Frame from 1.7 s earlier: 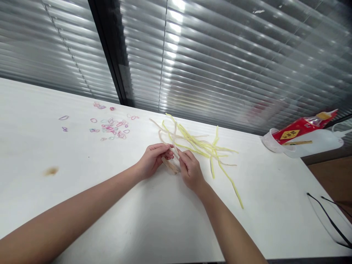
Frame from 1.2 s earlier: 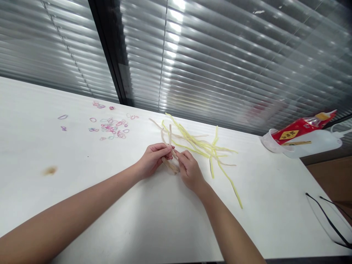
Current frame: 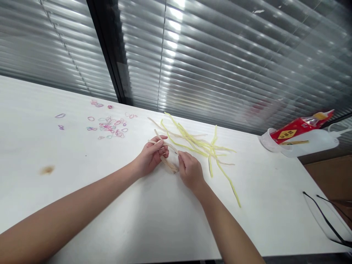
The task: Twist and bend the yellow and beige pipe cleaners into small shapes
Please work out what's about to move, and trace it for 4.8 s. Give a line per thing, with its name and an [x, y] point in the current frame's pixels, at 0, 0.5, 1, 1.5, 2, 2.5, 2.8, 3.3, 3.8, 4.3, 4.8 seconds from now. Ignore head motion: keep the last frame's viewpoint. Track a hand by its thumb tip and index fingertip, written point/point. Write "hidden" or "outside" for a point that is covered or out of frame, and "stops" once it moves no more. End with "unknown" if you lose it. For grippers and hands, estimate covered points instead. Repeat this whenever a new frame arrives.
beige pipe cleaner: [171, 148] [172, 145] [171, 151] [178, 149] [181, 152] [183, 148] stops
left hand: [164, 141]/[166, 138] [164, 140]/[164, 139] [163, 141]/[163, 140] [162, 139]/[164, 140] [166, 143]/[168, 143] [170, 148]/[173, 145] [174, 152]/[177, 147] [174, 152]/[178, 150] [173, 150]/[176, 147] [174, 153]/[177, 151] [174, 153]/[177, 151]
right hand: [181, 158]/[176, 153] [182, 157]/[178, 147] [184, 159]/[176, 155] [187, 151]/[188, 145] [179, 154]/[179, 149] [187, 149]/[188, 145] [187, 148]/[188, 146] [191, 148]/[189, 145] [191, 149]/[185, 142] [192, 147]/[190, 145] [190, 149]/[187, 143]

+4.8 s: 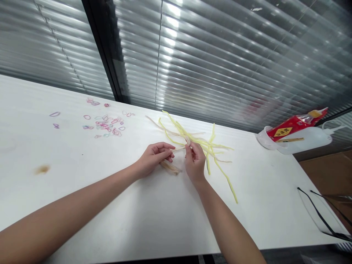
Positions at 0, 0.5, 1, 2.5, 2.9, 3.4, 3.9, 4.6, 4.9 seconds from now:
beige pipe cleaner: [182, 148] [180, 149] [178, 148] [177, 151] [176, 150] [174, 151] [174, 152] [171, 151] [170, 149]
left hand: [172, 151]/[175, 149] [171, 149]/[172, 146] [168, 144]/[167, 145] [164, 143]/[163, 137] [168, 148]/[168, 140] [169, 148]/[170, 145] [169, 148]/[169, 146] [169, 148]/[168, 147] [167, 145]/[167, 144]
right hand: [188, 147]/[185, 141] [185, 149]/[181, 141] [183, 147]/[183, 147] [177, 151]/[179, 150] [180, 149]/[181, 148] [177, 151]/[179, 150] [178, 152]/[174, 144] [177, 156]/[170, 142] [177, 153]/[174, 146]

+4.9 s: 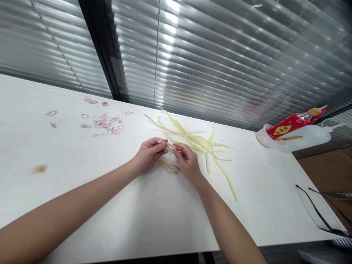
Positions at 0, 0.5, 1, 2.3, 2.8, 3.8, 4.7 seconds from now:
beige pipe cleaner: [169, 147] [168, 148] [168, 148] [179, 141] [187, 135] [177, 140] [170, 149]
folded beige pipe cleaner: [168, 166] [168, 166] [168, 166] [168, 166] [177, 170] [160, 145] [165, 147]
left hand: [166, 143]/[166, 143] [165, 143]/[167, 141] [165, 143]/[164, 145] [172, 156]/[171, 142] [173, 173]/[186, 172] [164, 139]/[167, 138] [171, 150]/[175, 148]
right hand: [176, 152]/[173, 145] [176, 154]/[168, 151] [178, 154]/[168, 151] [182, 147]/[180, 146] [187, 143]/[185, 142] [178, 148]/[178, 145] [173, 154]/[173, 155]

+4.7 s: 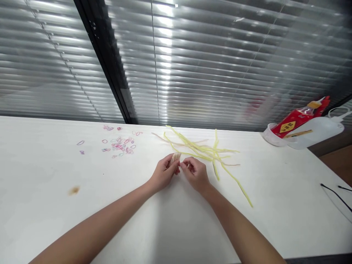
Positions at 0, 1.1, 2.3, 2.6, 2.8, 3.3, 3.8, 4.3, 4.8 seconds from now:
beige pipe cleaner: [178, 161] [183, 160] [183, 162] [182, 161] [183, 161] [185, 159] [183, 160] [186, 160] [188, 160]
folded beige pipe cleaner: [174, 159] [179, 163] [180, 164] [180, 164] [181, 164] [182, 162] [181, 163] [184, 163] [186, 163]
left hand: [179, 161]/[183, 159] [181, 161]/[183, 164] [182, 163]/[183, 167] [180, 161]/[182, 157] [181, 163]/[185, 157] [183, 165]/[185, 157] [182, 163]/[184, 155] [183, 165]/[188, 162] [182, 165]/[186, 168]
right hand: [182, 165]/[182, 165] [186, 162]/[185, 159] [186, 162]/[185, 162] [186, 163]/[186, 163] [185, 163]/[185, 163] [187, 158]/[190, 156] [185, 159]/[185, 158] [189, 156]/[191, 157] [185, 164]/[185, 157]

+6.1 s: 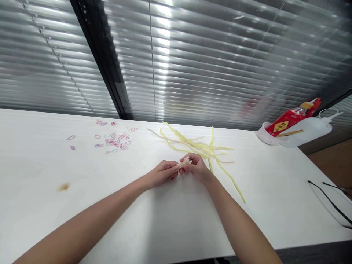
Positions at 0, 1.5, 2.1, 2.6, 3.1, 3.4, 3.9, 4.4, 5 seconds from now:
beige pipe cleaner: [184, 162] [179, 163] [7, 171] outside outside outside hidden hidden hidden
folded beige pipe cleaner: [181, 165] [178, 164] [12, 181] outside outside outside hidden hidden hidden
yellow pipe cleaner: [184, 139] [184, 139] [184, 139] [184, 139] [184, 139] [187, 148] [183, 146] [181, 145] [186, 134]
left hand: [181, 166]/[180, 177] [179, 166]/[180, 173] outside [65, 150]/[27, 136] [190, 166]/[191, 147] [182, 160]/[186, 147] [178, 152]/[182, 143] [169, 144]/[157, 133] [163, 141]/[159, 133]
right hand: [182, 167]/[181, 163] [180, 161]/[178, 156] [184, 160]/[180, 156] [185, 159]/[185, 154] [190, 156]/[192, 148] [193, 152]/[191, 149] [191, 151]/[192, 144] [199, 147]/[197, 145] [203, 146]/[202, 144]

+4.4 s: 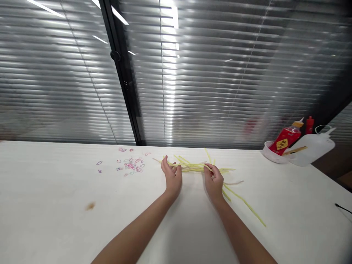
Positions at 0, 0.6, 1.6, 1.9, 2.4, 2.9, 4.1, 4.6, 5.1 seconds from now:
yellow pipe cleaner: [190, 166] [194, 156] [189, 171] [190, 168] [191, 154] [189, 146] [193, 145] [196, 147] [199, 149]
left hand: [179, 165]/[168, 155] [174, 161]/[170, 156] [166, 156]/[168, 154] [166, 157]/[168, 154] [171, 159]/[174, 158] [186, 165]/[184, 163] [191, 170]/[192, 168] [192, 172]/[193, 169] [193, 172]/[193, 173]
right hand: [206, 167]/[205, 165] [209, 165]/[209, 164] [212, 168]/[208, 162] [212, 166]/[211, 161] [214, 166]/[210, 162] [201, 169]/[201, 167] [196, 172]/[199, 166] [194, 173]/[195, 168] [193, 173]/[194, 170]

